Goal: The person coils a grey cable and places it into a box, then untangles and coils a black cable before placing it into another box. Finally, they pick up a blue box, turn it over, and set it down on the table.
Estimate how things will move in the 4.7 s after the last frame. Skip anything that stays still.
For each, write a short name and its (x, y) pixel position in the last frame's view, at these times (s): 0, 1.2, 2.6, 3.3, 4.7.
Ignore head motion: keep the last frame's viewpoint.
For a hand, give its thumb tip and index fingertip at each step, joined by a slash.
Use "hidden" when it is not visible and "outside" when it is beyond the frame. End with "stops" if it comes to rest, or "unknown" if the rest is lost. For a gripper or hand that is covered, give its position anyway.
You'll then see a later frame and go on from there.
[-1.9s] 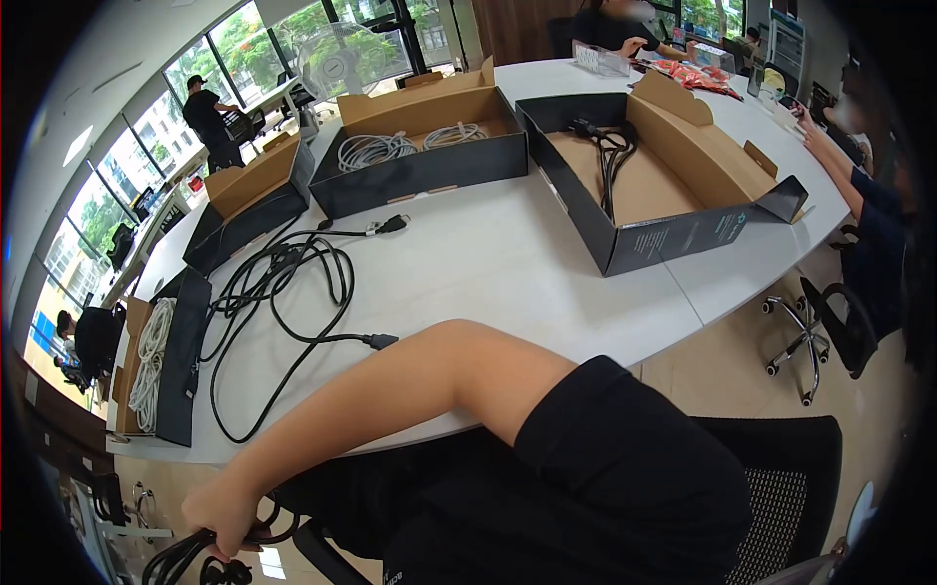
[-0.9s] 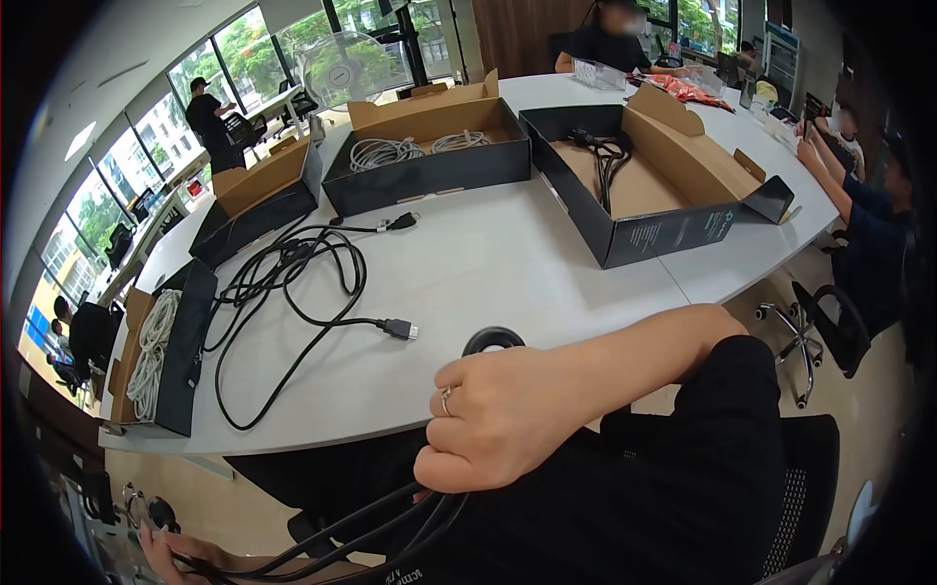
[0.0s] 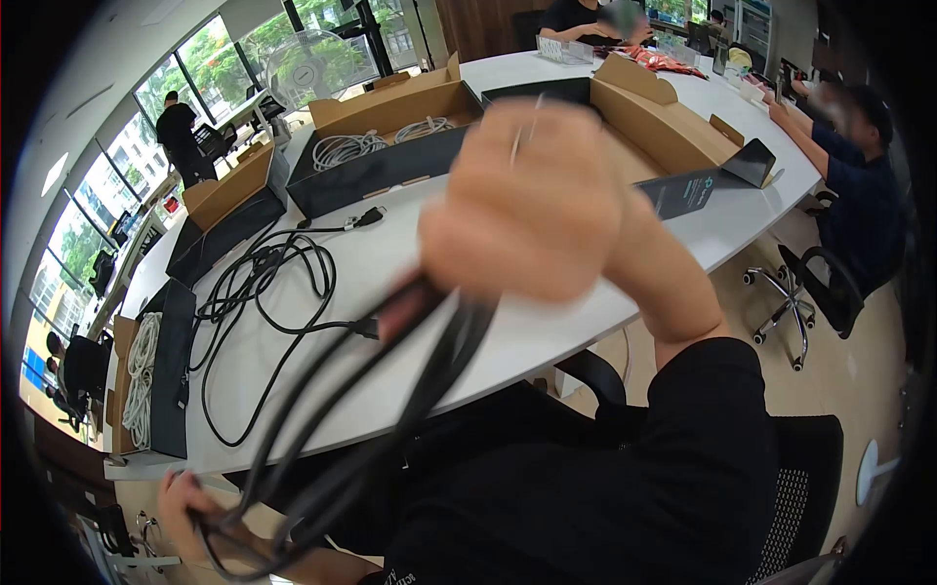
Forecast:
black power cord: (359, 417) (622, 173) (611, 134) (602, 140) (603, 154)
left hand: (197, 484)/(189, 476) (628, 181)/(652, 216) (642, 169)/(620, 160) (624, 177)/(603, 175) (598, 211)/(581, 195)
right hand: (426, 222)/(471, 213) (577, 119)/(581, 112) (569, 121)/(575, 98) unknown

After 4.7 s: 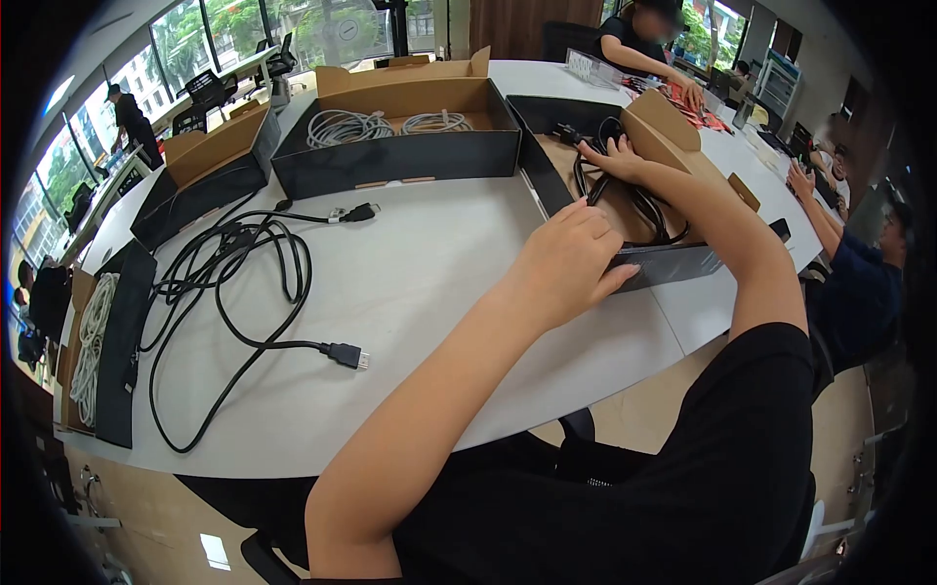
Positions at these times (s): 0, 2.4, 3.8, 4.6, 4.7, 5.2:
black HDMI cable with white tag: (242, 241) (242, 241) (193, 229) (374, 96) (359, 109) (327, 99)
black HDMI cable: (239, 348) (239, 348) (150, 418) (99, 414) (101, 402) (173, 394)
right hand: (585, 163)/(591, 145) (360, 407)/(311, 364) (197, 165)/(209, 161) outside outside outside

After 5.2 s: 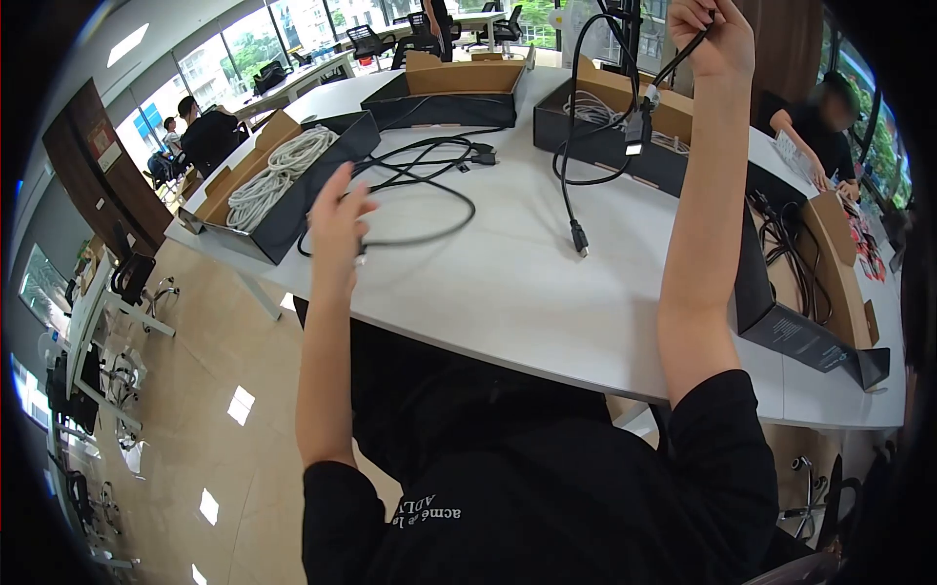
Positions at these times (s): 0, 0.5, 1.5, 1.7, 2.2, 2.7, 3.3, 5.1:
black HDMI cable with white tag: (615, 88) (619, 86) (465, 184) (442, 150) (452, 46) outside outside (697, 194)
black HDMI cable: (403, 227) (458, 210) stops
left hand: (366, 186)/(355, 173) (580, 146)/(580, 153) (356, 137)/(381, 137) (354, 134)/(373, 128) (383, 117)/(386, 91) outside unknown
right hand: outside outside (452, 209)/(427, 153) (465, 175)/(473, 158) (529, 32)/(539, 31) (615, 6)/(615, 21) (654, 19)/(661, 46) (771, 84)/(756, 97)

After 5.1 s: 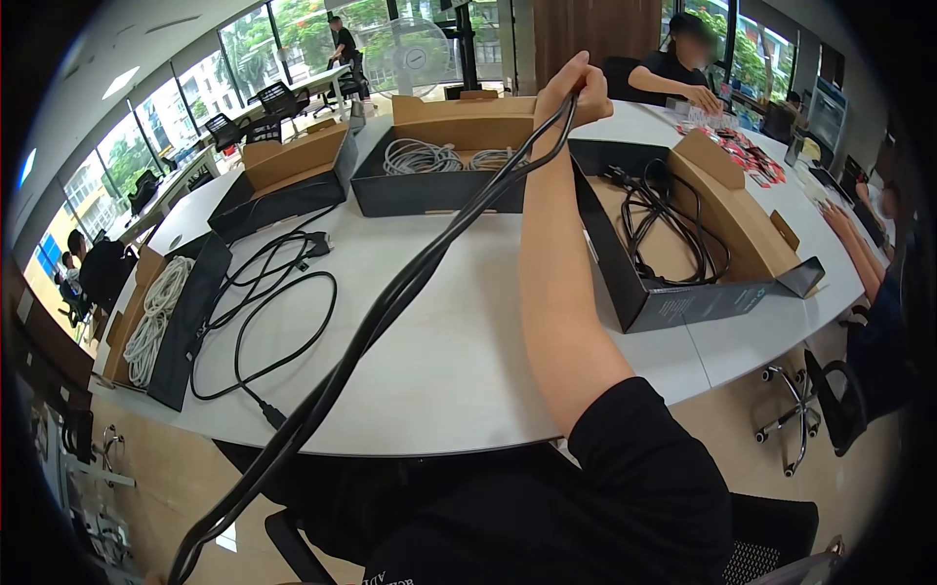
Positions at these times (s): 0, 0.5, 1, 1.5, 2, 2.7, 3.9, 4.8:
black HDMI cable with white tag: (373, 329) (236, 377) (278, 417) (205, 425) (289, 515) (348, 537) (385, 487) (247, 511)
right hand: (581, 54)/(569, 76) (507, 64)/(514, 79) (608, 68)/(569, 67) (614, 24)/(607, 42) (580, 70)/(550, 71) outside (265, 468)/(226, 483) (307, 559)/(295, 547)

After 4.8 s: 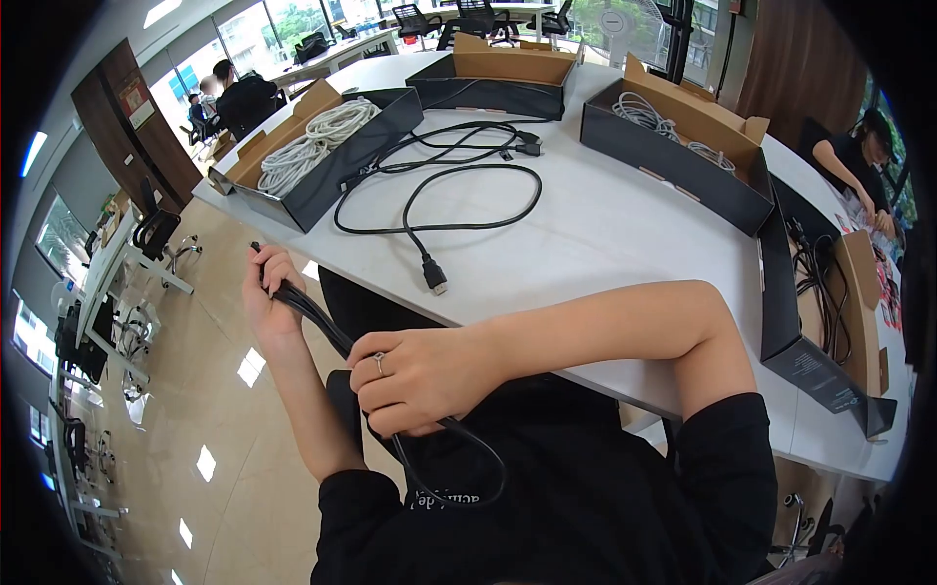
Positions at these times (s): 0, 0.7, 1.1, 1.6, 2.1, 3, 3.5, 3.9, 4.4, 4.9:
black HDMI cable with white tag: (351, 354) (359, 355) (376, 421) (322, 375) (330, 360) (371, 341) (378, 333) (363, 362) (372, 370) (353, 304)
left hand: (247, 248)/(256, 251) (219, 256)/(237, 256) (326, 343)/(302, 342) (218, 267)/(227, 278) (216, 272)/(232, 284) (279, 249)/(293, 262) (291, 236)/(302, 248) (275, 238)/(286, 248) (292, 231)/(303, 236) (195, 283)/(215, 284)
right hand: (402, 431)/(401, 414) (421, 486)/(441, 437) (468, 524)/(452, 515) (418, 518)/(416, 510) (392, 377)/(347, 415) (411, 409)/(410, 400) (383, 387)/(393, 363) (416, 457)/(407, 446) (441, 493)/(418, 483) (412, 428)/(413, 402)

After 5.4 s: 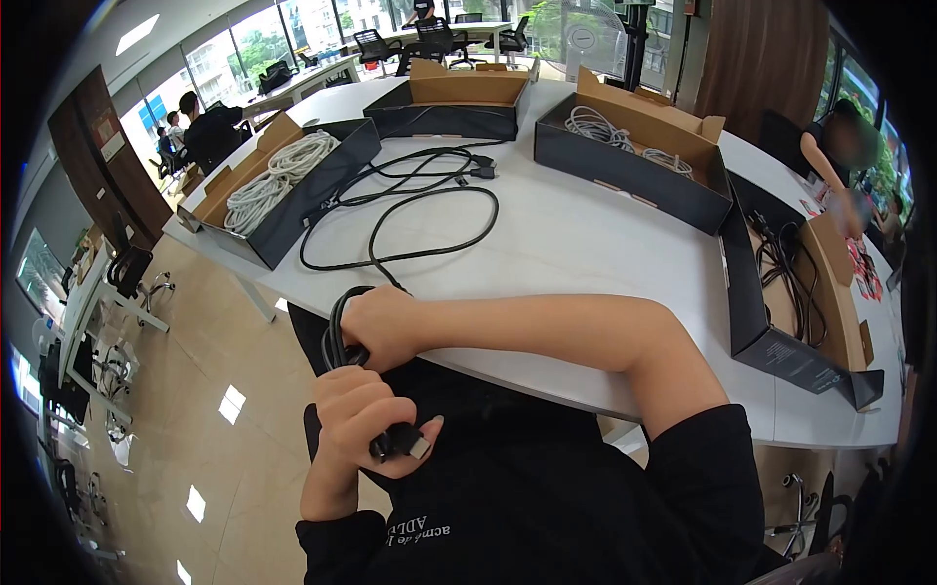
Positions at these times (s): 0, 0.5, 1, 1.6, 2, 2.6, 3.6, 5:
black HDMI cable with white tag: (337, 336) (298, 290) (435, 62) (462, 98) (459, 98) (443, 109) stops
black HDMI cable: (398, 237) (398, 237) (398, 237) (398, 237) (398, 237) (398, 237) (381, 254) (360, 291)
open black cardboard box: (451, 102) (451, 102) (451, 102) (451, 102) (445, 116) (467, 113) (455, 122) (455, 122)
left hand: (417, 417)/(399, 420) (208, 395)/(224, 410) (338, 68)/(349, 67) (445, 85)/(415, 84) (455, 113)/(452, 122) (445, 120)/(442, 119) (364, 288)/(364, 277) (185, 411)/(222, 347)
right hand: (364, 363)/(371, 349) (366, 337)/(376, 329) (472, 29)/(482, 41) (472, 73)/(480, 80) (496, 47)/(496, 82) (506, 124)/(524, 123) (428, 233)/(427, 206) (402, 280)/(401, 261)

